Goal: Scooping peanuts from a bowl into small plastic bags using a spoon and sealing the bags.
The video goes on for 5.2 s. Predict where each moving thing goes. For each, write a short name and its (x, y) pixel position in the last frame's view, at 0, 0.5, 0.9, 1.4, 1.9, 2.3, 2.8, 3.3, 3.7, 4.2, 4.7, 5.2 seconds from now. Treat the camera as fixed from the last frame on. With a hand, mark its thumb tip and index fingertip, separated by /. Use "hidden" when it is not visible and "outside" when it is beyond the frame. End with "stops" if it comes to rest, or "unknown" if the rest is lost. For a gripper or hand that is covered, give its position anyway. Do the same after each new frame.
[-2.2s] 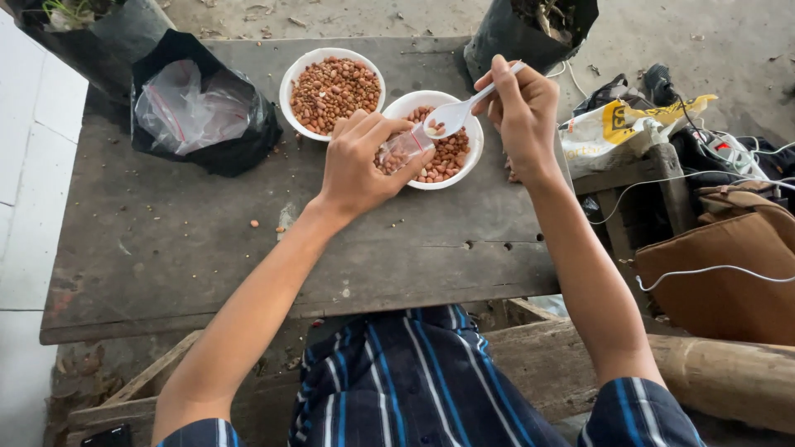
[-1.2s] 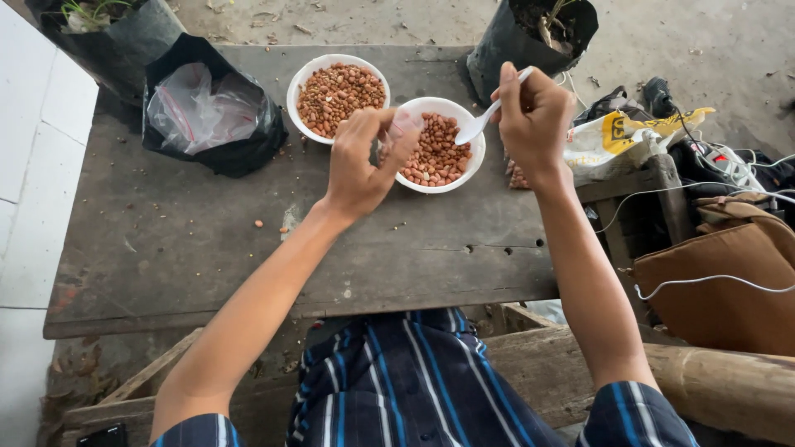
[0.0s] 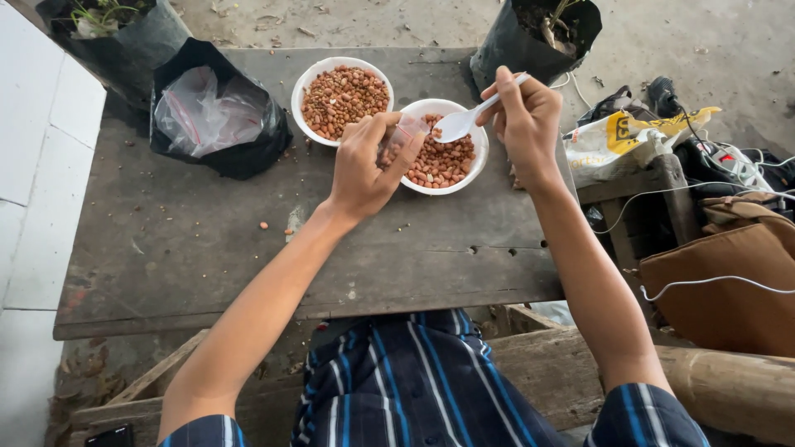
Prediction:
white plastic spoon: (477, 112) (495, 98) (488, 102) (470, 122) (471, 132) (472, 120) (481, 115) (479, 119) (489, 130) (471, 128) (486, 112) (469, 132)
small clear zip bag of peanuts: (400, 142) (410, 145) (411, 149) (404, 153) (390, 124) (398, 131) (413, 158) (407, 153) (384, 129) (401, 141) (415, 160) (405, 158)
left hand: (421, 141)/(410, 132) (432, 149)/(412, 133) (436, 155)/(417, 134) (435, 156)/(417, 136) (401, 125)/(403, 116) (414, 133)/(410, 126) (443, 162)/(426, 139) (438, 158)/(421, 136) (402, 122)/(410, 125) (422, 143)/(417, 144) (443, 165)/(425, 143) (442, 159)/(424, 139)
right hand: (501, 70)/(482, 101) (532, 60)/(505, 89) (526, 64)/(500, 93) (499, 103)/(482, 116) (473, 90)/(469, 123) (491, 76)/(475, 110) (513, 71)/(489, 104) (513, 99)/(492, 113) (483, 83)/(494, 124) (481, 84)/(473, 120) (511, 65)/(493, 104) (485, 111)/(477, 123)

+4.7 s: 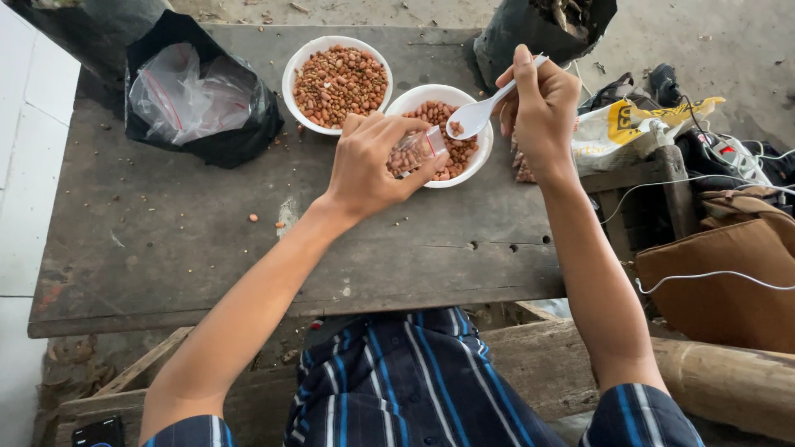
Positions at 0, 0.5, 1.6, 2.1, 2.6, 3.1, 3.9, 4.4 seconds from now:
white plastic spoon: (492, 101) (474, 122) (484, 103) (490, 105) (468, 132) (492, 96) (480, 103) (505, 88)
small clear zip bag of peanuts: (415, 151) (405, 150) (410, 144) (416, 153) (408, 152) (373, 105) (384, 105) (391, 118)
left hand: (445, 158)/(426, 133) (444, 151)/(425, 129) (440, 155)/(424, 130) (442, 159)/(427, 128) (443, 158)/(428, 126) (369, 82)/(402, 96) (398, 109)/(413, 81) (413, 133)/(430, 100)
right hand: (522, 49)/(500, 92) (493, 100)/(482, 113) (506, 54)/(492, 94) (514, 54)/(497, 96) (480, 111)/(479, 128) (511, 57)/(499, 87) (499, 58)/(483, 91) (538, 39)/(514, 79)

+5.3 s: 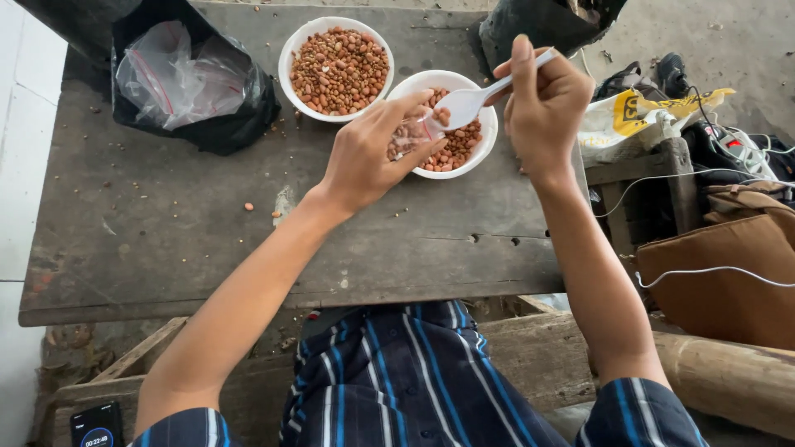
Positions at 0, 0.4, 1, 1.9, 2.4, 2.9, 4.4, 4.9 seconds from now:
white plastic spoon: (487, 92) (483, 103) (503, 72) (498, 76) (465, 100) (502, 84) (484, 126) (484, 126)
small clear zip bag of peanuts: (414, 132) (408, 130) (394, 111) (380, 91) (390, 101) (415, 132) (375, 85) (377, 85)
left hand: (438, 143)/(429, 95) (438, 141)/(424, 99) (415, 107)/(414, 92) (392, 91)/(404, 51) (384, 84)/(409, 56) (442, 144)/(433, 101) (362, 69)/(399, 56) (394, 81)/(413, 63)
right hand: (521, 45)/(499, 83) (507, 74)/(495, 89) (550, 51)/(514, 66) (526, 40)/(507, 72) (481, 61)/(467, 93) (532, 32)/(506, 74) (571, 264)/(542, 232) (502, 340)/(506, 346)

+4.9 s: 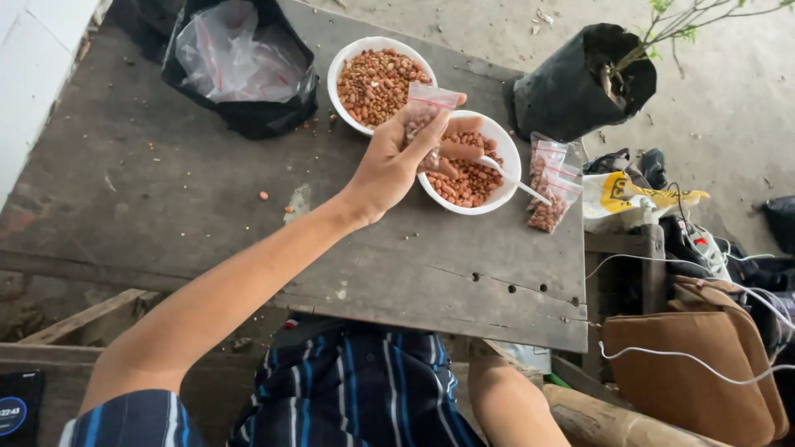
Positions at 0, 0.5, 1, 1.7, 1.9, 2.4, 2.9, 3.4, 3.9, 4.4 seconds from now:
small clear zip bag of peanuts: (427, 118) (433, 126) (437, 128) (469, 145) (469, 155) (471, 151) (461, 162) (458, 166) (450, 146) (460, 161)
left hand: (446, 119)/(465, 107) (450, 125)/(471, 128) (453, 129)/(479, 120) (475, 178)/(488, 161) (474, 184)/(486, 180) (475, 187)/(488, 152) (465, 142)/(463, 133) (463, 143)/(464, 138) (446, 118)/(443, 106) (475, 168)/(473, 136)
right hand: (476, 387)/(477, 394) (453, 327)/(445, 305) (668, 233)/(695, 202) (492, 132)/(484, 139) (495, 133)/(487, 154) (500, 130)/(487, 149) (477, 140)/(479, 148) (469, 150)/(472, 149) (473, 144)/(476, 144) (469, 142)/(472, 142)

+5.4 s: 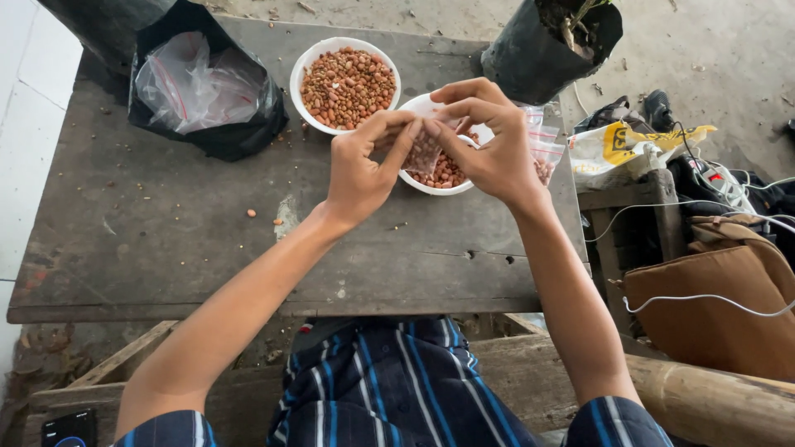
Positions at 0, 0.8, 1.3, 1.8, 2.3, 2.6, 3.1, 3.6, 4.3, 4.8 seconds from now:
small clear zip bag of peanuts: (424, 147) (429, 137) (425, 143) (424, 146) (443, 153) (544, 171) (536, 188) stops
left hand: (416, 129)/(420, 122) (420, 125)/(419, 119) (423, 128)/(422, 124) (426, 135)/(430, 125) (457, 191)/(452, 156) (479, 243)/(483, 233) (531, 289)/(552, 238) (532, 278)/(544, 234) (252, 89)/(230, 71) (261, 88)/(204, 106)
right hand: (428, 124)/(432, 121) (443, 114)/(444, 112) (439, 125)/(443, 122) (438, 127)/(439, 124) (458, 122)/(460, 127) (579, 142)/(575, 149) (554, 170)/(556, 172) (588, 150)/(576, 145) (351, 79)/(325, 59) (273, 72)/(270, 70)

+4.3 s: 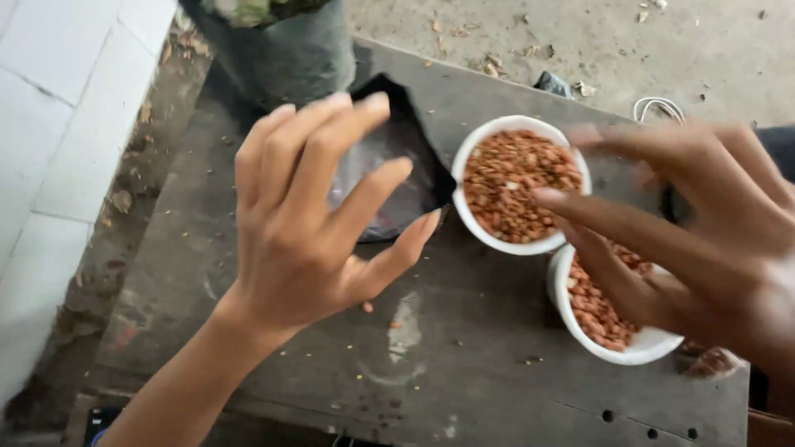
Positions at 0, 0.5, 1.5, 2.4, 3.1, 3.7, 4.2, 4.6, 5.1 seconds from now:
empty clear zip bag with red strip: hidden hidden hidden (418, 110) (414, 127) (407, 116) (378, 128) (330, 138) (346, 147)
left hand: (441, 221)/(407, 171) (418, 173)/(336, 171) (398, 176)/(325, 193) (416, 188)/(338, 166) (370, 140)/(365, 131) (363, 126)/(342, 95) (343, 144)/(326, 163) (327, 144)/(306, 148) (305, 154)/(327, 113)
right hand: (559, 219)/(546, 198) (433, 147)/(426, 138) (401, 150)/(404, 132) (440, 101)/(470, 151) (464, 114)/(429, 134) (486, 115)/(464, 104) (409, 115)/(411, 117) (346, 146)/(348, 149) (431, 155)/(407, 132)

